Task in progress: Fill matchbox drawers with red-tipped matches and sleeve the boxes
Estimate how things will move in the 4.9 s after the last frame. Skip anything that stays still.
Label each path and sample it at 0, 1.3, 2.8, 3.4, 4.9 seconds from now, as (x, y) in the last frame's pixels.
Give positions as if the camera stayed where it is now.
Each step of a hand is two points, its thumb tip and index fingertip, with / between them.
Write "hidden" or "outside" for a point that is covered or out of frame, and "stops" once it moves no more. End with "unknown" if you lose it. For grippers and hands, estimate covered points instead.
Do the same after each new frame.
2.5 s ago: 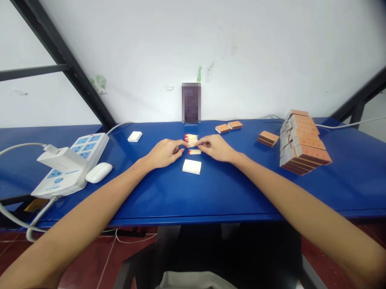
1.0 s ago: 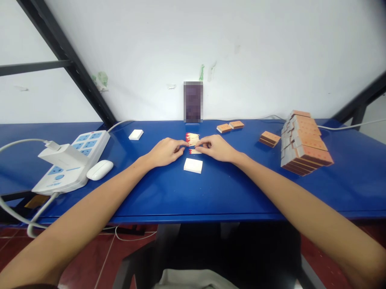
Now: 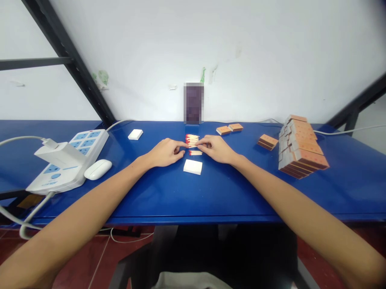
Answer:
left hand: (184, 153)/(190, 148) (182, 152)/(190, 149) (190, 152)/(190, 153) (191, 154)/(191, 152) (190, 153)/(186, 155)
right hand: (199, 146)/(194, 148) (199, 148)/(192, 148) (195, 153)/(192, 154) (195, 152)/(194, 156) (196, 154)/(199, 155)

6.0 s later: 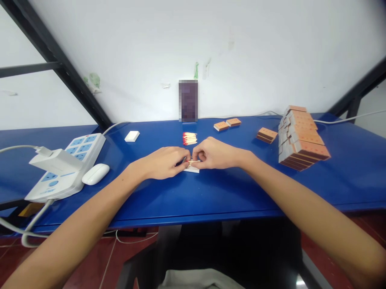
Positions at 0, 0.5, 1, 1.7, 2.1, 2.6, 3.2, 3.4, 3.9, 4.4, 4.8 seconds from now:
white matchbox drawer: (191, 168) (191, 168) (193, 167) (192, 166) (193, 166) (195, 163) (194, 164) (196, 163) (196, 162) stops
left hand: (190, 163)/(184, 167) (189, 165)/(189, 167) (190, 165)/(191, 167) (194, 158)/(189, 165) (193, 162)/(195, 164) (193, 162)/(192, 164) (198, 171)/(195, 165) (198, 169)/(196, 165) (198, 166)/(197, 163) (198, 166)/(197, 157) (198, 163)/(197, 153)
right hand: (193, 165)/(199, 166) (193, 157)/(194, 160) (200, 154)/(200, 156) (198, 167)/(198, 163) (197, 167)/(196, 165) (201, 158)/(196, 158) (199, 165)/(200, 167) (198, 159)/(198, 163) (203, 158)/(202, 163) (204, 157)/(207, 158) (207, 154)/(202, 159)

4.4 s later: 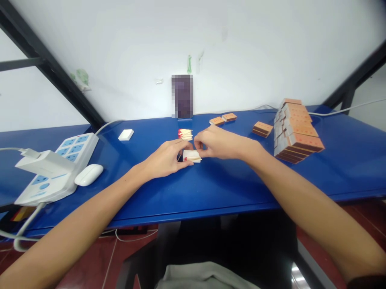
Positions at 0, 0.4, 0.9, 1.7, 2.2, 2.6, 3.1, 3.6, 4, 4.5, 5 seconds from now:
left hand: (193, 163)/(192, 153) (193, 160)/(193, 150) (176, 157)/(180, 160) (193, 157)/(193, 151) (192, 163)/(194, 152) (189, 158)/(192, 154) (190, 159)/(190, 155) (186, 152)/(189, 142) (177, 143)/(183, 143) (175, 141)/(180, 142) (177, 139)/(177, 141)
right hand: (199, 154)/(203, 155) (202, 150)/(197, 155) (197, 149)/(191, 153) (195, 135)/(202, 129) (196, 159)/(192, 151) (194, 151)/(194, 151) (196, 152)/(193, 151) (200, 137)/(193, 134) (195, 142)/(190, 142) stops

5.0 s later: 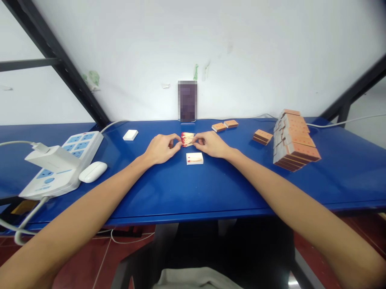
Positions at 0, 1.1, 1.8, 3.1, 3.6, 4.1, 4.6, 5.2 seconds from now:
left hand: (180, 142)/(180, 143) (178, 145)/(180, 147) (180, 151)/(186, 145) (179, 149)/(186, 145) stops

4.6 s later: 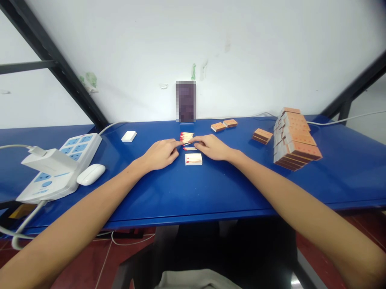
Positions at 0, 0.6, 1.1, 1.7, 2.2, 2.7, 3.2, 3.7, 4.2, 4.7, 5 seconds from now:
left hand: (176, 151)/(184, 146) (176, 150)/(183, 146) (176, 150)/(183, 145) (177, 150)/(181, 146) (178, 151)/(183, 148) (177, 150)/(181, 145) (177, 149)/(181, 145) (177, 149)/(183, 145) (178, 150)/(183, 146) (185, 150)/(182, 148) (190, 148)/(186, 149)

